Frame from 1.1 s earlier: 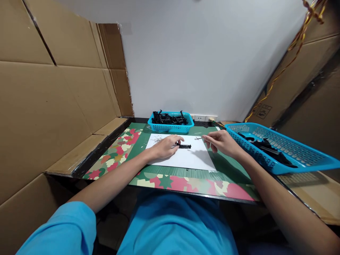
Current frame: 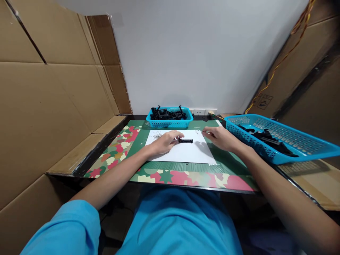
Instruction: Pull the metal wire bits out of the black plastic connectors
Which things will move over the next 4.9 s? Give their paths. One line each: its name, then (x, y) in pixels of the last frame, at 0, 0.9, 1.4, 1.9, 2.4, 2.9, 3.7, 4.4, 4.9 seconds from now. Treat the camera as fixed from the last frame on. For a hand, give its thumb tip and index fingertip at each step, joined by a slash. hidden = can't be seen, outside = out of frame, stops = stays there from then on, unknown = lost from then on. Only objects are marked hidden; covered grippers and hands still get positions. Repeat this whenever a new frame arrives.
left hand: (178, 141)/(185, 138) (181, 143)/(184, 144) (181, 142)/(184, 142) (184, 144)/(185, 143) (185, 147)/(183, 145) stops
right hand: (202, 133)/(204, 136) (195, 142)/(191, 141) stops

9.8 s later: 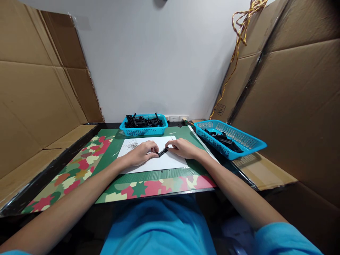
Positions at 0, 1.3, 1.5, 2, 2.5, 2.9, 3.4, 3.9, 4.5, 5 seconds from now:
left hand: (159, 154)/(158, 154) (159, 154)/(158, 154) (160, 154)/(158, 154) (159, 154)/(158, 154) (159, 155)/(158, 154) (159, 155)/(158, 154) (159, 153)/(159, 153) (158, 151)/(160, 151) (156, 147)/(157, 151) (157, 147)/(158, 149)

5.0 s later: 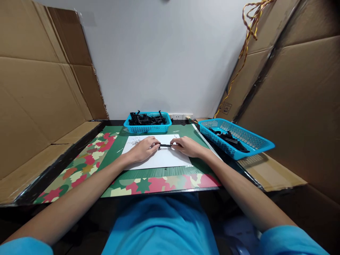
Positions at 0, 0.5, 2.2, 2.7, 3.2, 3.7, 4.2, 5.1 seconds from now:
black plastic connector: (165, 145) (166, 141) (160, 145) (164, 141) (166, 136) (167, 135) (166, 133) (166, 124)
right hand: (174, 146)/(171, 146) (172, 140)/(174, 146) (162, 148)/(168, 149) (163, 143)/(170, 146) (166, 138)/(173, 141) (166, 134)/(173, 139) (168, 131)/(169, 138) (166, 121)/(169, 131)

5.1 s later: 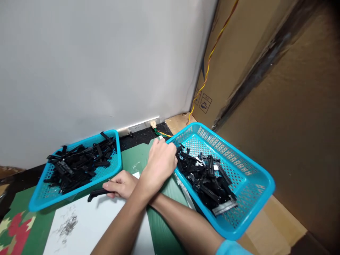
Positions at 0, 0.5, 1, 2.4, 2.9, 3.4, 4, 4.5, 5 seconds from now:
black plastic connector: (100, 193) (99, 192) (97, 194) hidden (100, 187) (107, 178) (114, 167) (112, 165) (120, 164)
left hand: (174, 153)/(175, 154) (185, 157)/(180, 162) (191, 163)/(183, 166) (206, 186)/(196, 166) (209, 167)/(202, 159) (132, 149)/(127, 156) (103, 168)/(109, 164) (100, 169)/(109, 162) (112, 170)/(121, 164)
right hand: (96, 190)/(112, 197) (103, 186)/(111, 196) (97, 195)/(110, 198) unknown

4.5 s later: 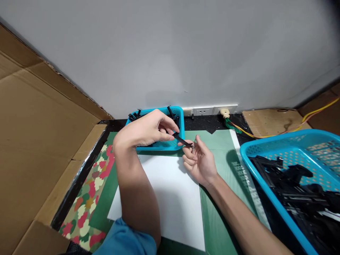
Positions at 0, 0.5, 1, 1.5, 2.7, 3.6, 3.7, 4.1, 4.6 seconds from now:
black plastic connector: (182, 140) (191, 143) (103, 118) (103, 187) (139, 193) (144, 206) (147, 208) (148, 205) (147, 209)
left hand: (174, 139)/(180, 135) (191, 146)/(197, 143) (102, 127)/(104, 124) (100, 188)/(108, 182) (130, 202)/(139, 191) (136, 214)/(140, 201) (137, 214)/(141, 206) (137, 213)/(143, 207) (139, 215)/(142, 211)
right hand: (196, 134)/(183, 144) (195, 136)/(191, 145) (181, 144)/(177, 153) (157, 177)/(167, 178) (142, 194)/(148, 192) (144, 210)/(158, 200) (147, 209)/(160, 199) (152, 204)/(162, 196) (147, 211)/(159, 201)

